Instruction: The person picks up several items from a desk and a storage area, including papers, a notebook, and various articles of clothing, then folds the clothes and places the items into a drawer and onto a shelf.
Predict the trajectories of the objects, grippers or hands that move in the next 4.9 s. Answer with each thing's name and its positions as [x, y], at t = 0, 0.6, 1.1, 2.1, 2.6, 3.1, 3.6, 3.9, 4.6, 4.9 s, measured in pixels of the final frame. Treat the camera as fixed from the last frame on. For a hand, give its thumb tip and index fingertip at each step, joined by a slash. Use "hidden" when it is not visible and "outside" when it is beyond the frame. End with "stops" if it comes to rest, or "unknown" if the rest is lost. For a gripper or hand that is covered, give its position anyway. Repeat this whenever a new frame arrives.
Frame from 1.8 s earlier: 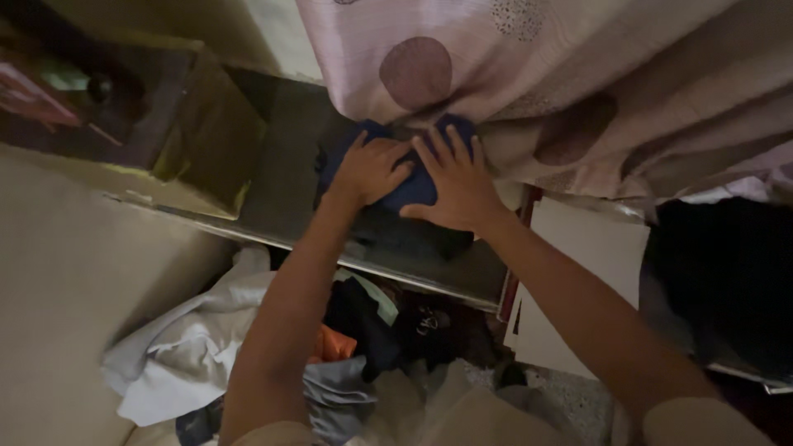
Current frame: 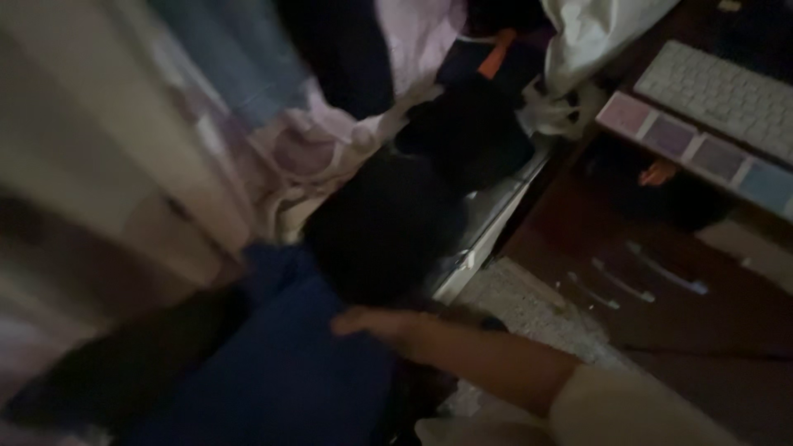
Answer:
folded blue garment: [273, 372] [467, 98] [476, 97] [476, 97] [476, 97] [476, 97] [476, 97] [476, 97] hidden hidden
folded dark olive garment: [130, 357] [424, 151] [456, 160] [456, 160] [456, 160] [456, 160] [456, 160] [456, 160] hidden hidden
folded black garment: [382, 229] [382, 229] [382, 229] [382, 229] [392, 264] [406, 284] [487, 93] outside [487, 75] [469, 94]
right hand: [331, 325]/[323, 326] [503, 104]/[505, 116] [516, 96]/[558, 58] [432, 213]/[426, 184] [414, 248]/[430, 227] [426, 265]/[433, 269] [487, 122]/[476, 126] outside [522, 81]/[525, 84] [474, 78]/[482, 54]

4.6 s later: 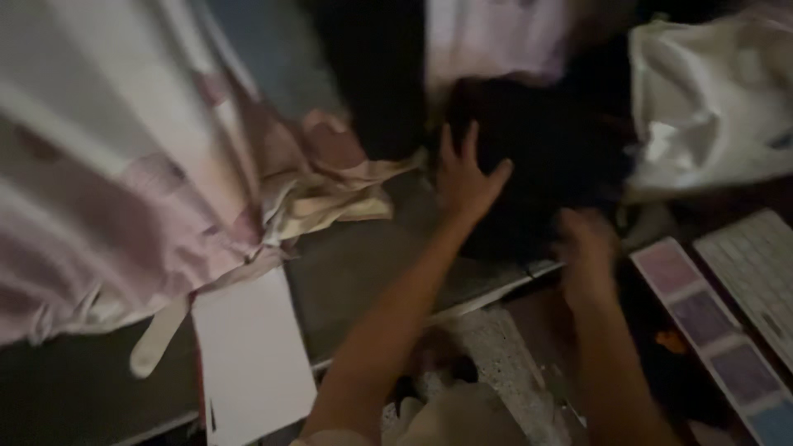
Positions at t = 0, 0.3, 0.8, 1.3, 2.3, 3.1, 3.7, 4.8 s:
folded black garment: [539, 161] [557, 180] stops
stack of white papers with red notebook: [252, 353] [252, 353] [225, 397] [307, 397] [393, 259] [450, 326] stops
brown shirt: [430, 347] [430, 347] [430, 347] [430, 347] [430, 347] [430, 347] [430, 347] [419, 425]
left hand: [513, 160]/[469, 120] [511, 180]/[470, 138] [210, 427]/[167, 422] [288, 434]/[284, 422] [380, 303]/[366, 293] outside/[364, 426] outside outside
right hand: [564, 208]/[571, 202] [501, 201]/[522, 175] [303, 413]/[315, 372] [381, 386]/[392, 367] [441, 259]/[454, 249] [379, 398]/[344, 408] [404, 441]/[410, 441] outside

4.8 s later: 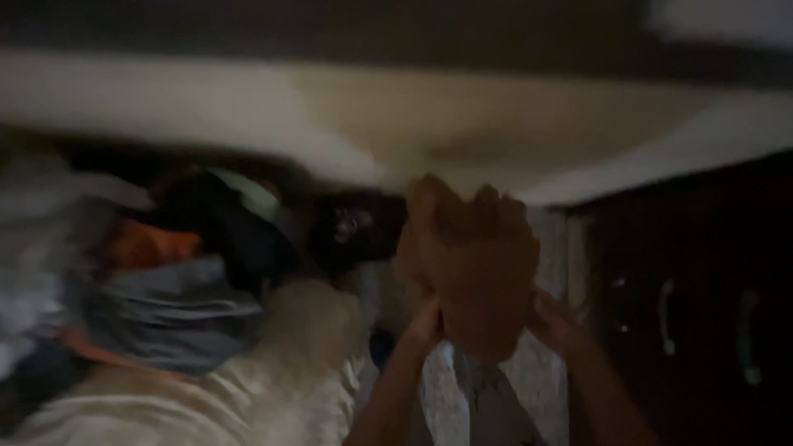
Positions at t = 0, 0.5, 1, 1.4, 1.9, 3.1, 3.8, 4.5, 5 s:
brown shirt: [471, 266] [416, 317] outside [613, 356] outside outside outside outside outside
left hand: [447, 282]/[464, 283] [338, 337]/[354, 289] outside [477, 382]/[492, 311] unknown
right hand: [528, 295]/[513, 284] [541, 322]/[556, 280] [748, 362]/[569, 266] unknown

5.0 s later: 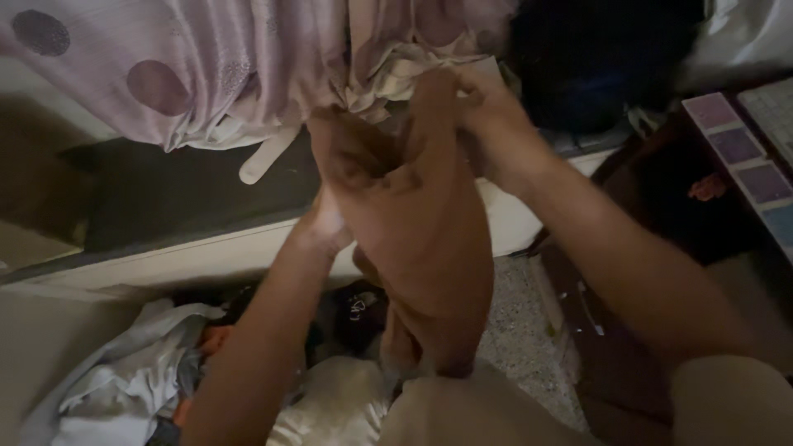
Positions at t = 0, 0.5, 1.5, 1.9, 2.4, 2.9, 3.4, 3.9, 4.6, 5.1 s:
brown shirt: [415, 229] [390, 208] [373, 79] [350, 134] [360, 96] [362, 140] [367, 203] [374, 205] [442, 116] [463, 146]
left hand: [362, 140]/[398, 143] [348, 113]/[389, 99] [282, 98]/[227, 24] [251, 42]/[257, 5] [266, 99]/[267, 53] [261, 80]/[251, 20] [313, 205]/[324, 179] [322, 220]/[307, 211] [396, 113]/[394, 94] [424, 120]/[407, 98]
right hand: [440, 103]/[426, 86] [443, 187]/[426, 165] [419, 90]/[444, 58] [397, 36]/[424, 37] [439, 124]/[425, 85] [415, 45]/[410, 47] [429, 179]/[420, 154] [436, 195]/[448, 196] [449, 162]/[466, 151] [498, 191]/[492, 204]

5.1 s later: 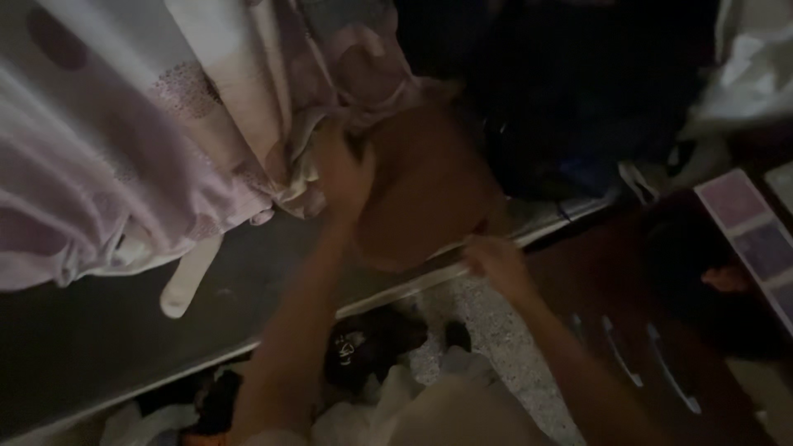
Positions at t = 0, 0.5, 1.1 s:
brown shirt: [421, 186] [418, 168] [440, 148]
left hand: [372, 151]/[348, 125] [367, 143]/[360, 137] [408, 310]/[395, 275]
right hand: [464, 236]/[459, 244] [461, 170]/[456, 143] [405, 260]/[366, 274]

